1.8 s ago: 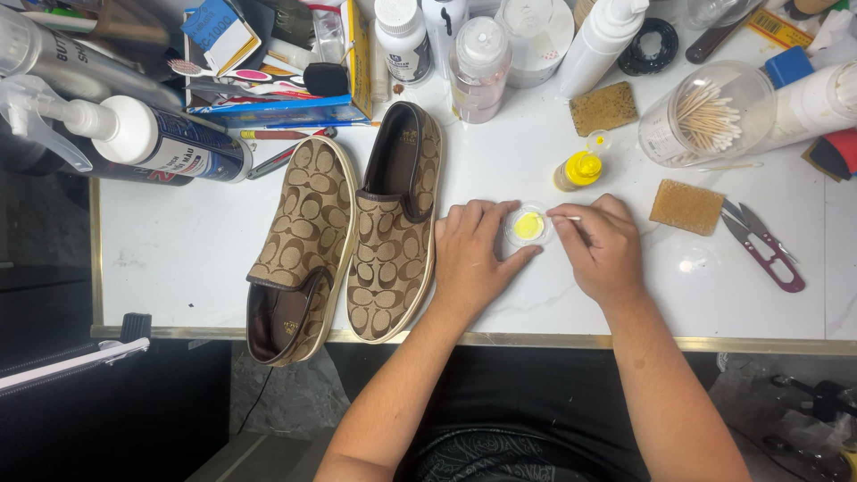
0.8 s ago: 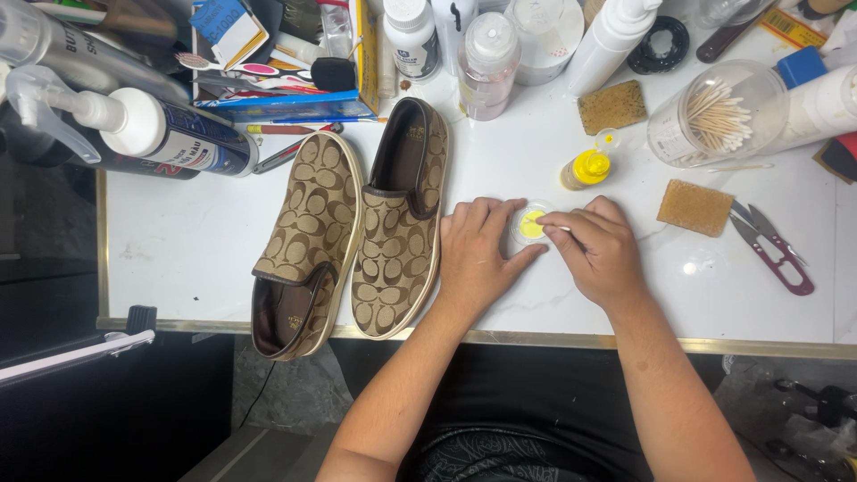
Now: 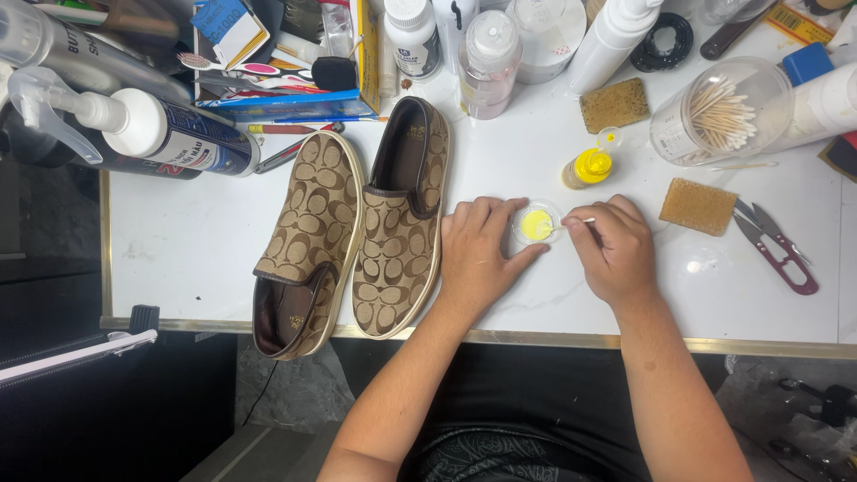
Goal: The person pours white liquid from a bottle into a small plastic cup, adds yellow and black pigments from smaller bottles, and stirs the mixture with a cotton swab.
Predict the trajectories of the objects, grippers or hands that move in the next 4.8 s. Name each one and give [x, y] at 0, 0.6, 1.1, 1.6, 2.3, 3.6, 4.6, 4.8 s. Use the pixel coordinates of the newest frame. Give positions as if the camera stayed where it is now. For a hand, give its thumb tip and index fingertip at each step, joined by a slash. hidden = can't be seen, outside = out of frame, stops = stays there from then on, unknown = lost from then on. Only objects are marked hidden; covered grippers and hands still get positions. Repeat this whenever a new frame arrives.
cotton swab: [569, 224] [552, 225] [552, 226] [569, 218] [571, 213] [553, 225] stops

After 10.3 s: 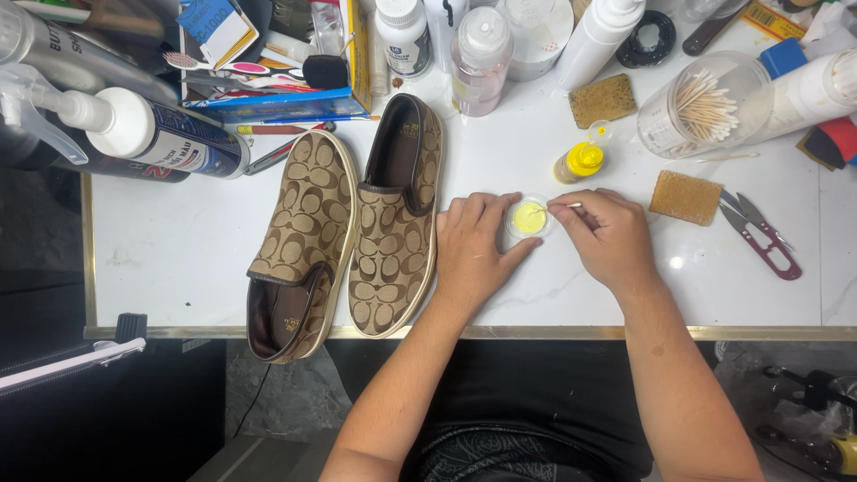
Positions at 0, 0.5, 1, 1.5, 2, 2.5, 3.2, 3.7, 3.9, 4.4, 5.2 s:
cotton swab: [558, 208] [567, 220] [564, 218] [576, 221] stops
black pigment bottle with tan label: [803, 4] [803, 4] [803, 4] [803, 4] [803, 4] outside [810, 296] [531, 349] [541, 335] [622, 288] [592, 211]
left hand: [539, 246]/[516, 197] [538, 245]/[515, 194] [536, 245]/[514, 192] [536, 246]/[512, 190] [527, 243]/[494, 181] [504, 229]/[480, 184] [575, 287]/[579, 255] [536, 364]/[500, 352] [543, 361]/[504, 348] [549, 296]/[506, 306] [533, 246]/[508, 217]
right hand: [555, 211]/[553, 205] [570, 228]/[570, 219] [566, 226]/[567, 219] [609, 221]/[618, 205] outside outside [798, 288]/[739, 218] [534, 361]/[521, 328] [519, 349]/[527, 317] [571, 285]/[618, 259] [588, 225]/[595, 187]

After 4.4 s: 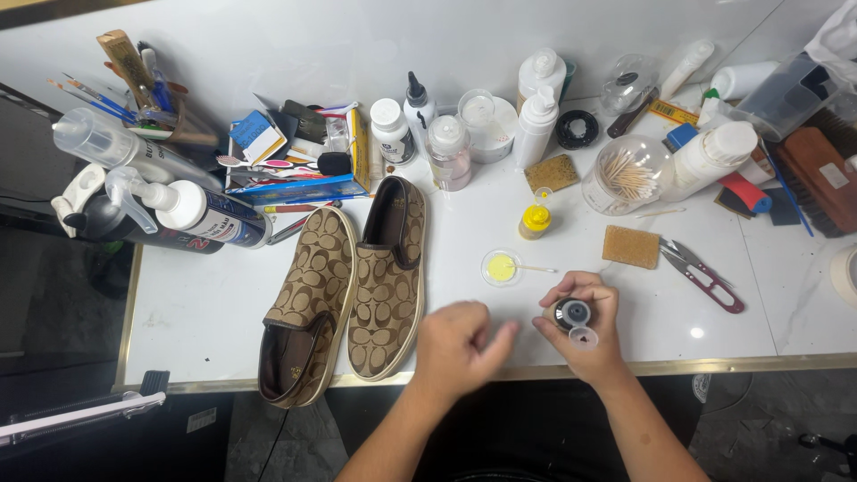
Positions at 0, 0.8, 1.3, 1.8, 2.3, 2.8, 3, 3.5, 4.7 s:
black pigment bottle with tan label: [572, 315] [534, 252] [520, 255] [523, 254] [527, 254] [549, 255] [576, 237] [582, 205] [578, 207]
left hand: [512, 324]/[477, 334] [503, 291]/[480, 266] [505, 294]/[490, 245] [503, 292]/[490, 250] [503, 292]/[490, 251] [504, 291]/[480, 271] [504, 290]/[480, 271] [506, 296]/[484, 265] [505, 293]/[478, 274]
right hand: [538, 321]/[570, 294] [543, 269]/[541, 237] [532, 273]/[527, 242] [535, 270]/[531, 240] [538, 270]/[532, 242] [544, 277]/[546, 244] [563, 259]/[580, 223] [581, 218]/[614, 190] [530, 273]/[531, 268]

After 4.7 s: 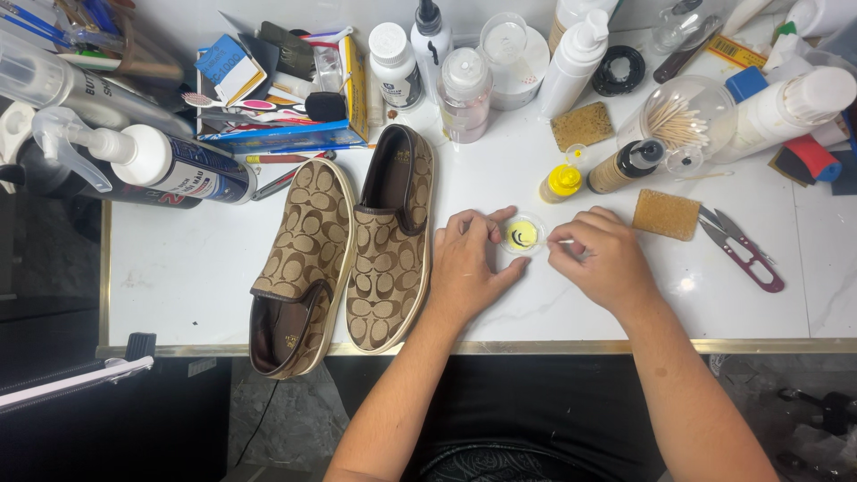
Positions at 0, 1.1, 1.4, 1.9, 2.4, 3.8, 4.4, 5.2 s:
cotton swab: [549, 241] [538, 243] [546, 240] [545, 239] [543, 240] [542, 229] [529, 236] [537, 243]
left hand: [522, 264]/[494, 242] [518, 265]/[499, 233] [519, 265]/[503, 226] [519, 266]/[508, 219] [518, 267]/[501, 236] [518, 267]/[505, 228] [519, 266]/[503, 228] [519, 267]/[506, 222]

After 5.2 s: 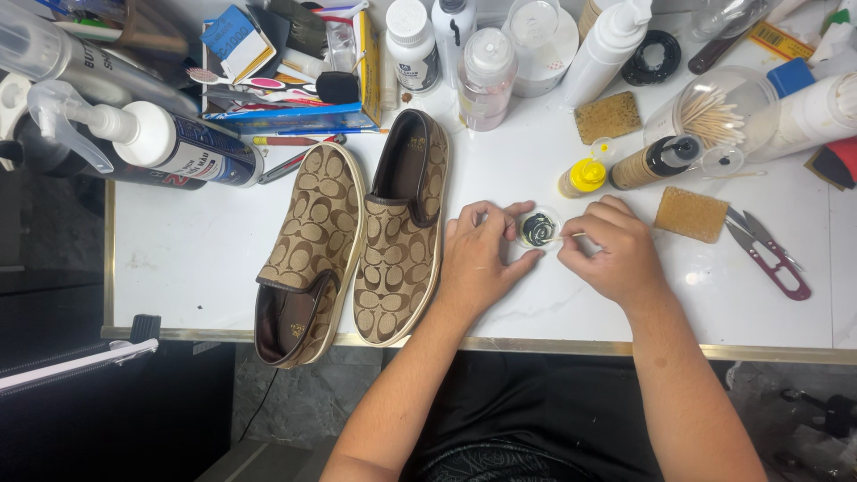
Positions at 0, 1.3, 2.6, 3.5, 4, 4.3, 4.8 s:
cotton swab: [561, 237] [560, 221] [566, 222] [564, 224] [564, 220] [563, 220] [543, 232]
right hand: [572, 236]/[572, 229] [562, 228]/[563, 221] [556, 226]/[561, 222] [559, 224]/[561, 225] [562, 221]/[564, 224] [559, 221]/[562, 223] [548, 233]/[548, 226]

